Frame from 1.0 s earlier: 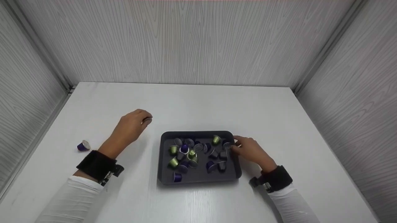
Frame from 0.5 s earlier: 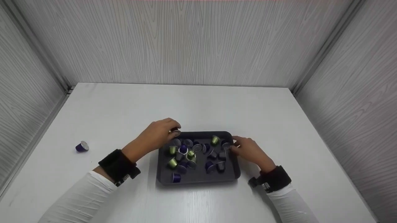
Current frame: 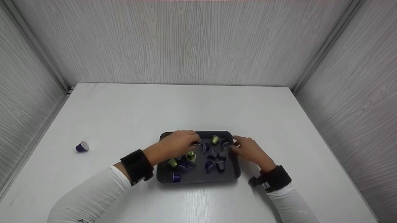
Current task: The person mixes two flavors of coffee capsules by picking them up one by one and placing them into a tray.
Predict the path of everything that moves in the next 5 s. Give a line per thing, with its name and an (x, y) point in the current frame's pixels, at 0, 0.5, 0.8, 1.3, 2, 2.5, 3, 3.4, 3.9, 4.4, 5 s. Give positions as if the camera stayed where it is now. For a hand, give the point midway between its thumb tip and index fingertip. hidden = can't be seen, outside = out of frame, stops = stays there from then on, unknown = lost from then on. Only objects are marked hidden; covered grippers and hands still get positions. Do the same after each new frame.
purple coffee capsule: (195, 144) (198, 152) (200, 156) (202, 164) stops
purple coffee capsule: (82, 147) (82, 147) (82, 147) (82, 147) (82, 147) (82, 147) (83, 146) (83, 145) (84, 144) (92, 140) (113, 130)
left hand: (195, 142) (204, 156) (203, 160) (196, 148) (164, 130) (134, 122) (109, 125) (96, 132) (88, 141) (94, 136) (115, 127)

